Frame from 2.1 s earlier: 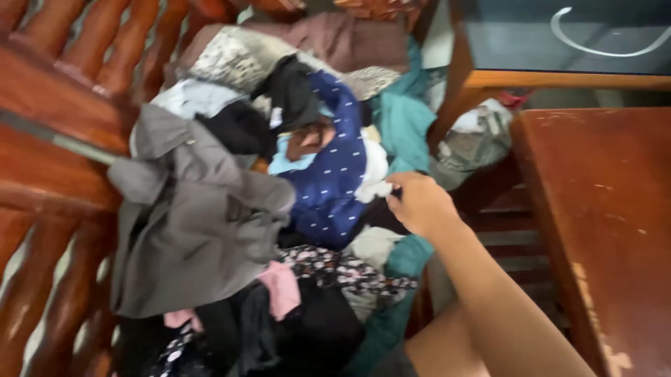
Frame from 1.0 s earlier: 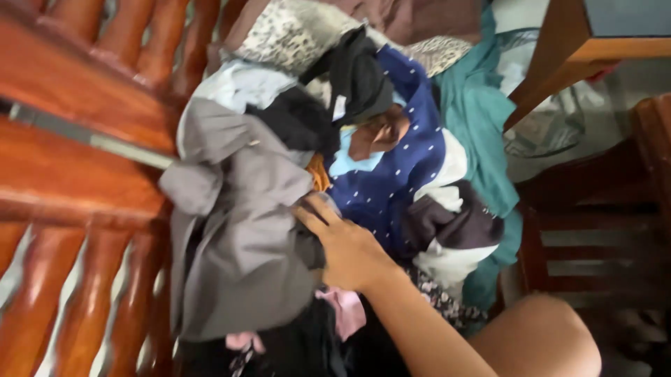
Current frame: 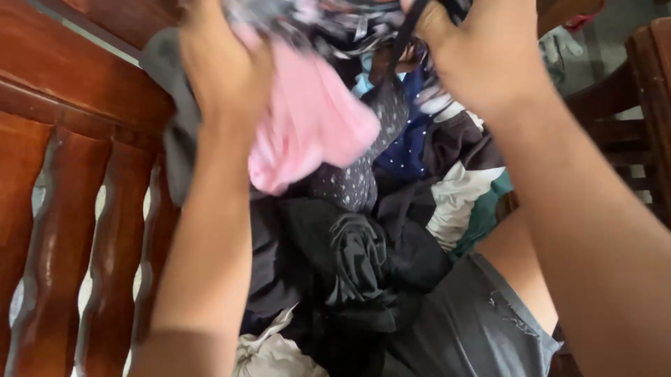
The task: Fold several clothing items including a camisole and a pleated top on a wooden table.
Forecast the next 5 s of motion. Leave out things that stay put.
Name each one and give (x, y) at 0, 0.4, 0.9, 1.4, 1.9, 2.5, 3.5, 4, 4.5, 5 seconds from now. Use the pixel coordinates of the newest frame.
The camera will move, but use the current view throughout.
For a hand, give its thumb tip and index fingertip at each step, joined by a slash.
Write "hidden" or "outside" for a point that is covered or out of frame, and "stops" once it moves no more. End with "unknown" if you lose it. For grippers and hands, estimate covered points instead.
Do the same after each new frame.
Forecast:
black camisole: outside outside outside outside (375, 52) (670, 134) hidden outside outside outside
black floral garment: (320, 23) (345, 6) outside (245, 87) (276, 145) (276, 145) hidden hidden hidden hidden
pink garment: (304, 115) (303, 89) (318, 40) (236, 151) hidden hidden hidden hidden hidden hidden
navy garment with white dashes: (407, 131) (407, 131) (446, 44) (333, 50) (272, 162) (359, 134) hidden hidden hidden hidden
grey collared shirt: (176, 105) (222, 147) (222, 147) (222, 147) (222, 147) (222, 147) hidden hidden hidden hidden
dark purple and off-white garment: (461, 173) (463, 188) (393, 150) (396, 202) (396, 202) (396, 202) hidden hidden hidden hidden
left hand: (258, 38)/(238, 5) (289, 1)/outside (416, 70)/(440, 3) (310, 120)/(291, 117) (310, 158)/(301, 150) (400, 218)/(375, 157) unknown
right hand: (427, 22)/outside (432, 168)/(486, 140) (340, 191)/(325, 145) (469, 94)/(496, 65) (338, 135)/(334, 96) outside unknown

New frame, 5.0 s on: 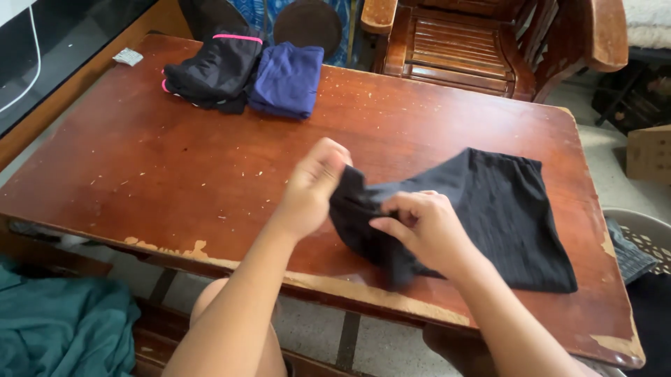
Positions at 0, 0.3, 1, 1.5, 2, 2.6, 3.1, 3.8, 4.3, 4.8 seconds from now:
black camisole: (461, 220) (407, 228) (389, 226) (423, 200) (445, 90) (419, 206) (436, 193) (396, 207) (421, 221) (434, 221)
left hand: (344, 160)/(349, 171) (310, 156)/(290, 159) (314, 188)/(299, 172) (283, 119)/(293, 105) (193, 68)/(211, 41) (333, 330)/(319, 323) (456, 231)/(455, 215) (401, 237)/(357, 208) (397, 230)/(379, 187) (355, 170)/(317, 160)
right hand: (378, 226)/(387, 201) (390, 251)/(398, 219) (462, 164)/(454, 170) (533, 162)/(549, 146) outside (570, 278)/(560, 265) (467, 253)/(501, 234) (470, 187)/(473, 157) (517, 241)/(524, 203) (531, 221)/(578, 204)

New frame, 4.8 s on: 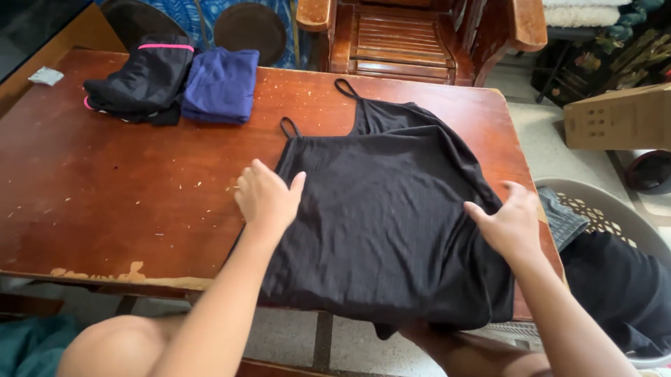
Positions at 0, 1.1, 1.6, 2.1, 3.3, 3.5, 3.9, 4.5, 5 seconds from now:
black camisole: (383, 215) (427, 24) (379, 163) (374, 192) (362, 191) (367, 204) (361, 200) (384, 199) (377, 197)
right hand: (470, 204)/(509, 183) (616, 117)/(614, 125) (483, 217)/(480, 219) (489, 235)/(495, 240) (487, 229)/(484, 232) (492, 262)/(500, 267) (450, 207)/(464, 192) (463, 171)/(478, 147) (453, 172)/(469, 145)

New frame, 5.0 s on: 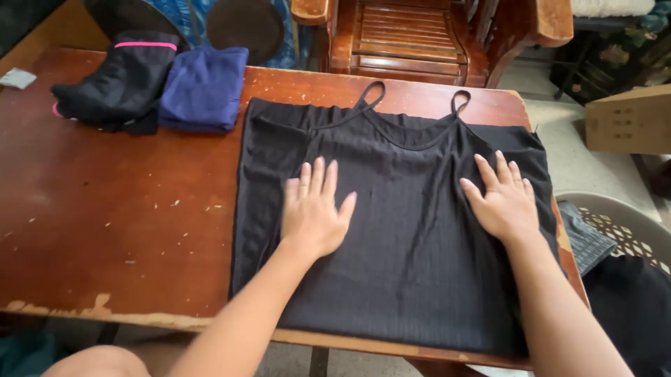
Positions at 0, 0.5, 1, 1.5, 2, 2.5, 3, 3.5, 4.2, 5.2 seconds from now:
black camisole: (393, 220) (393, 220) (393, 220) (393, 220) (393, 220) (393, 220) (393, 220) (393, 220) (361, 261) (382, 188)
left hand: (348, 192)/(325, 156) (251, 186)/(232, 160) (364, 199)/(351, 167) (347, 200)/(337, 170) (345, 207)/(333, 179) (337, 226)/(314, 192) (275, 240)/(250, 204) (249, 255)/(229, 218) (186, 320)/(221, 292) (248, 108)/(232, 109)
right hand: (464, 184)/(483, 153) (419, 191)/(439, 159) (382, 204)/(393, 175) (358, 208)/(370, 177) (368, 211)/(385, 182) (388, 208)/(407, 179) (449, 206)/(470, 178) (479, 242)/(497, 212) (494, 363)/(469, 309) (518, 142)/(518, 154)

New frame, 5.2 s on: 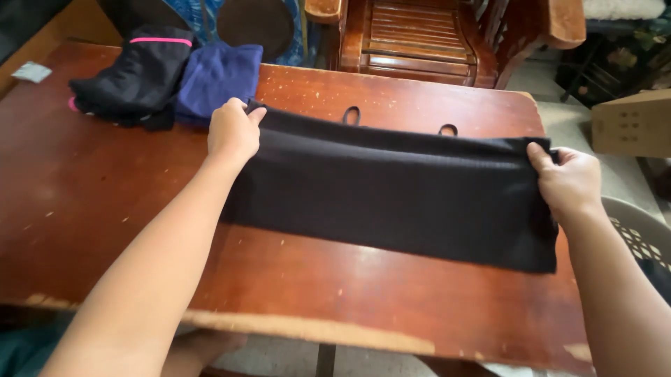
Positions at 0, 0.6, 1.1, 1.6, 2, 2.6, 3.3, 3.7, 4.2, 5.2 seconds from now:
black camisole: (393, 188) (381, 181) (393, 186) (398, 187) (375, 192) (375, 192) (375, 192) (372, 203) (362, 195) (336, 193)
left hand: (260, 105)/(243, 107) (311, 109)/(277, 65) (299, 113)/(296, 112) (281, 112)/(262, 110) (361, 147)/(354, 127) (295, 164)/(276, 133) (348, 224)/(347, 194) (483, 314)/(471, 262) (455, 334)/(419, 272) (430, 282)/(405, 264)
right hand: (532, 144)/(531, 156) (436, 154)/(443, 130) (365, 166)/(372, 139) (366, 169)/(374, 141) (373, 157)/(381, 132) (484, 183)/(508, 159) (520, 255)/(547, 239) (511, 286)/(536, 324) (490, 234)/(498, 223) (420, 175)/(440, 193)

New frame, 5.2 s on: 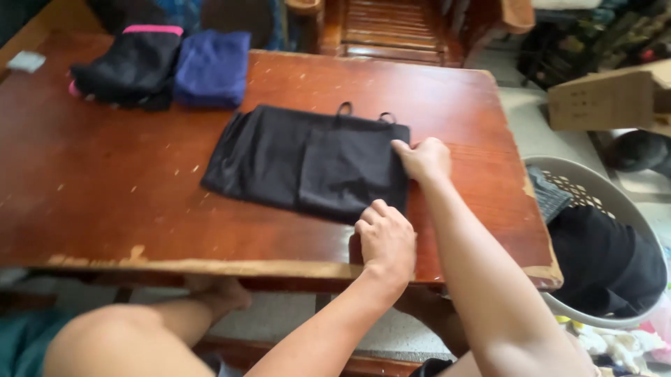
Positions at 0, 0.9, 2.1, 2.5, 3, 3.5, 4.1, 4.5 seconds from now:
black camisole: (320, 165) (318, 166) (293, 184) (299, 194) (243, 193) outside outside outside
left hand: (406, 231)/(384, 218) (321, 178)/(306, 185) (316, 220)/(272, 182) (277, 215)/(230, 187) (209, 209)/(185, 204) (50, 182)/outside (3, 171)/outside outside
right hand: (394, 143)/(412, 159) (336, 88)/(341, 97) (303, 174)/(309, 147) (318, 193)/(362, 166) (266, 193)/(286, 173) (78, 156)/(119, 120) (28, 151)/(43, 116) outside

